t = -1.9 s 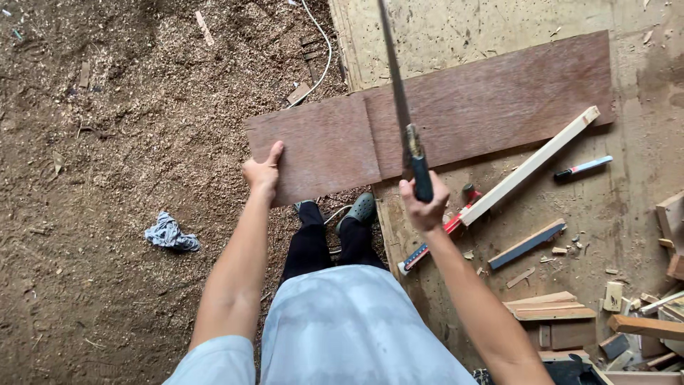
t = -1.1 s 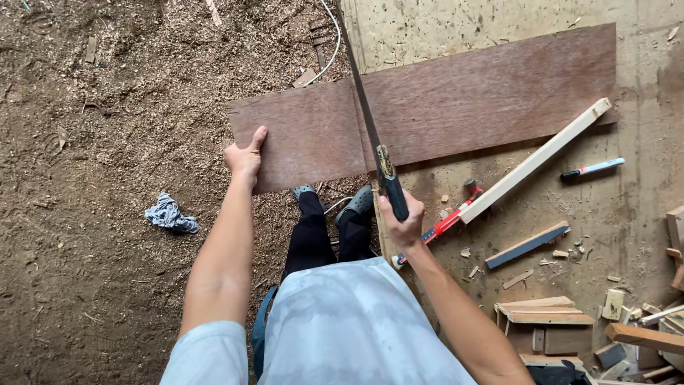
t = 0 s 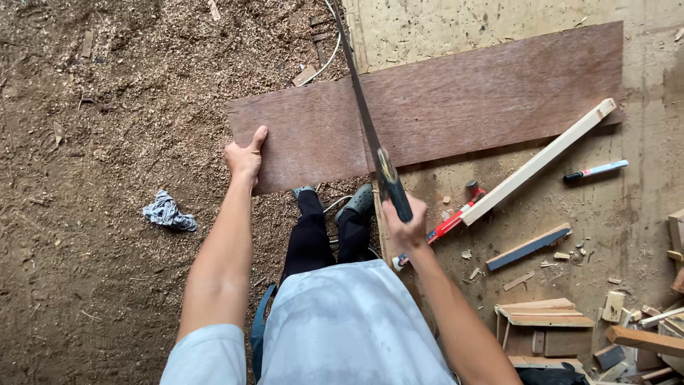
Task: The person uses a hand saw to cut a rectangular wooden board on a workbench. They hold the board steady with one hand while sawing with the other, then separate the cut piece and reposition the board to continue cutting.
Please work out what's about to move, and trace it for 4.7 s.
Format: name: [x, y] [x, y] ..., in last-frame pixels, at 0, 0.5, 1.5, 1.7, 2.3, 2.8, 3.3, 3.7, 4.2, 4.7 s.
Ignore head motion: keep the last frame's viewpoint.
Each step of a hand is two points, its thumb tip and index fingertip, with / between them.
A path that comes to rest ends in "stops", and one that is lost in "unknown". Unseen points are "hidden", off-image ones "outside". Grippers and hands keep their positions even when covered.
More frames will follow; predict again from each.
hand saw with black handle: [367, 115] [365, 115] [483, 86] [484, 91] [485, 86] stops
small rectangular plywood piece: [298, 135] [298, 139] [305, 137] [307, 137] [341, 151] [499, 182] [610, 242] stops
red claw hammer: [444, 227] [444, 227] [444, 227] [444, 227] [444, 227] [444, 227] [445, 236] [453, 226] [523, 238] [575, 253]
long pale wooden stick: [539, 161] [539, 161] [539, 161] [539, 161] [539, 161] [539, 161] [539, 161] [603, 189] [676, 214] [679, 222]
short blue-faced wood strip: [529, 247] [529, 247] [529, 247] [529, 247] [529, 247] [529, 247] [529, 247] [529, 247] [529, 247] [550, 266]
left hand: [267, 128]/[254, 136] [267, 131]/[256, 138] [274, 132]/[226, 125] [276, 133]/[230, 123] [310, 153]/[272, 140] [447, 160]/[440, 124] [458, 245]/[454, 223] [465, 234]/[465, 220] [532, 246]/[532, 237] [590, 267]/[586, 255]
right hand: [387, 201]/[386, 207] [383, 198]/[385, 209] [432, 177]/[458, 161] [433, 177]/[458, 159] [391, 157]/[409, 147] [535, 236]/[531, 232] [587, 281]/[581, 291] [505, 197]/[517, 202] [578, 259]/[593, 264] [513, 260]/[522, 263]

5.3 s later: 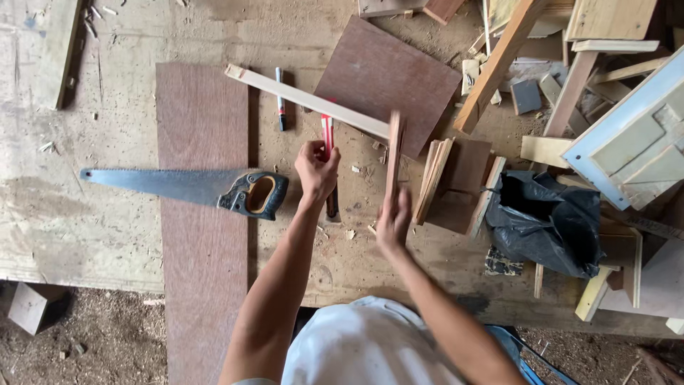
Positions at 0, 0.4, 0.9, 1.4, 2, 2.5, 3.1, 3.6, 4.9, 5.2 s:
hand saw with black handle: [195, 186] [195, 186] [195, 186] [195, 186] [195, 186] [191, 184] [222, 202] [272, 272] [229, 228] [226, 224]
long reddish plywood board: [205, 235] [205, 235] [205, 235] [205, 235] [205, 235] [205, 235] [220, 222] [254, 246] stops
red claw hammer: [328, 150] [332, 141] [391, 108] [386, 115] stops
long pale wooden stick: [308, 101] [308, 88] [420, 23] [426, 53] stops
short blue-faced wood strip: [393, 160] [395, 19] stops
white marker with black cap: [281, 101] [281, 101] [281, 101] [278, 98] [414, 92] [460, 65] stops
left hand: [334, 150]/[326, 147] [339, 144]/[331, 140] [394, 109]/[390, 103] [288, 132]/[268, 120] [376, 138]/[366, 117] [236, 275]/[235, 269] [216, 377]/outside [274, 382]/[282, 384] outside [282, 371]/[258, 381]
right hand: [391, 192]/[384, 193] [370, 125]/[374, 105] [415, 130]/[438, 109] [339, 187]/[340, 168] [387, 120]/[393, 113] [276, 229]/[257, 210] [279, 261]/[282, 248] [334, 333]/[341, 328] [277, 296]/[280, 278] [278, 294]/[284, 274]

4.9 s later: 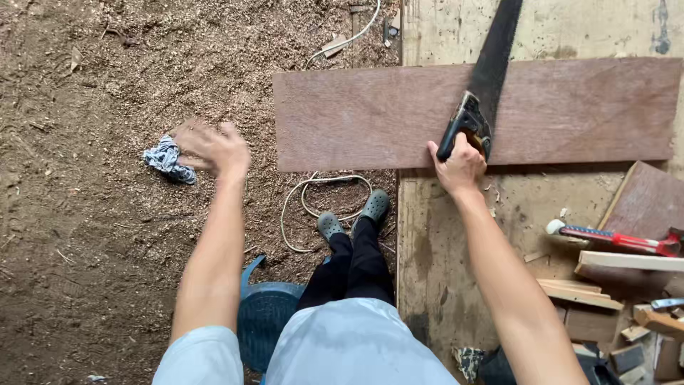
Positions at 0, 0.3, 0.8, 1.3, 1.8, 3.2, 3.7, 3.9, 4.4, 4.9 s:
hand saw with black handle: [488, 75] [489, 69] [487, 73] [486, 77] [491, 77] [421, 101] [429, 102] [480, 96] [544, 132] [550, 145]
left hand: [231, 125]/[220, 121] [325, 151]/[324, 126] [330, 129]/[334, 104] [277, 106]/[236, 95] [362, 125]/[346, 90] [404, 124]/[399, 78] [403, 126]/[400, 81] [408, 125]/[407, 88] [531, 185]/[546, 168] [608, 291]/[622, 294]
right hand: [429, 141]/[453, 145] [426, 141]/[453, 148] [426, 145]/[450, 151] [427, 146]/[451, 153] [436, 137]/[447, 145] [414, 181]/[414, 195] [423, 180]/[421, 189] [447, 192]/[448, 194] [480, 215]/[488, 205] [578, 302]/[587, 303]

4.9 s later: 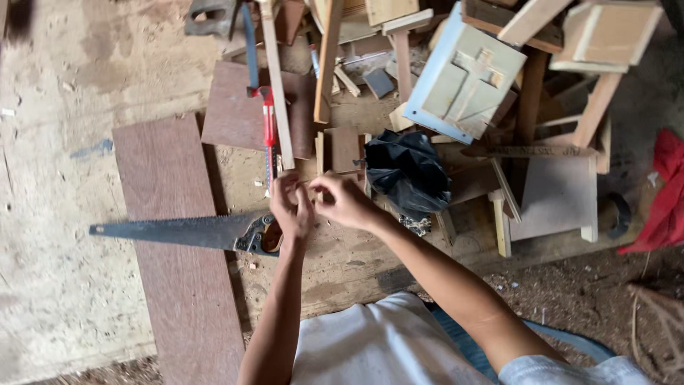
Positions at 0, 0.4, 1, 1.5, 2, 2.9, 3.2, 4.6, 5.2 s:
hand saw with black handle: [198, 233] [198, 233] [198, 233] [198, 233] [198, 233] [188, 234] [194, 230] [183, 235] [183, 235]
red claw hammer: [269, 130] [269, 130] [269, 130] [269, 130] [269, 130] [269, 130] [269, 130] [190, 209] [167, 188]
blue wooden box with cross panel: [466, 77] [466, 77] [454, 68] [385, 46] [141, 124] [147, 156] stops
left hand: [296, 185]/[295, 174] [389, 127]/[384, 105] [392, 100]/[384, 83] [291, 102]/[293, 99] [182, 250]/[183, 245] [216, 280]/[199, 279] [222, 293]/[204, 292] [236, 280]/[225, 280] [237, 286]/[228, 286]
right hand: [313, 203]/[312, 193] [464, 98]/[490, 88] [456, 90]/[466, 84] [394, 88]/[418, 63] [185, 151]/[163, 150] [261, 258]/[248, 241] [275, 258]/[260, 245] [212, 232]/[209, 225] [283, 272]/[262, 264]

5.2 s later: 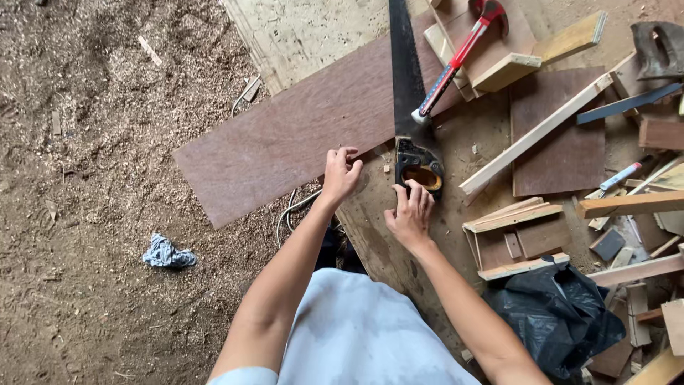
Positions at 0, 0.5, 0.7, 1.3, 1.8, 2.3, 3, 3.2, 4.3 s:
hand saw with black handle: [409, 94] [369, 121] [316, 152] [283, 147] [288, 139] [276, 136] [276, 148] [277, 146] [272, 142]
left hand: [361, 163]/[355, 152] [302, 172]/[303, 168] [260, 185]/[261, 180] [283, 145]/[268, 118] [259, 126]/[242, 111] [250, 116]/[249, 116] [273, 133]/[256, 109] stops
right hand: [394, 209]/[400, 187] [365, 196]/[372, 194] [335, 209]/[339, 211] [310, 218]/[320, 218] [320, 203]/[326, 211] [308, 202]/[313, 208] [306, 210]/[313, 213] [306, 211]/[313, 214] [293, 198]/[301, 207]

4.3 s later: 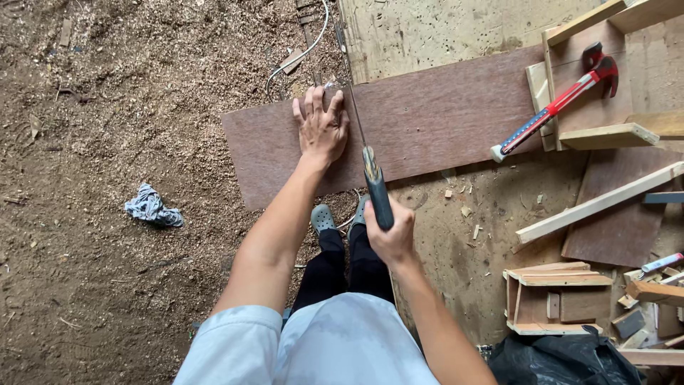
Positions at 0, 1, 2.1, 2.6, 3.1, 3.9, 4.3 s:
hand saw with black handle: [362, 134] [363, 147] [367, 167] [366, 139] [359, 119] [368, 162] [357, 106]
right hand: [368, 202]/[372, 214] [370, 228]/[376, 244] [374, 247]/[382, 265] [372, 217]/[375, 231] [367, 182]/[371, 193] [376, 243]/[383, 259] [370, 178]/[374, 193]

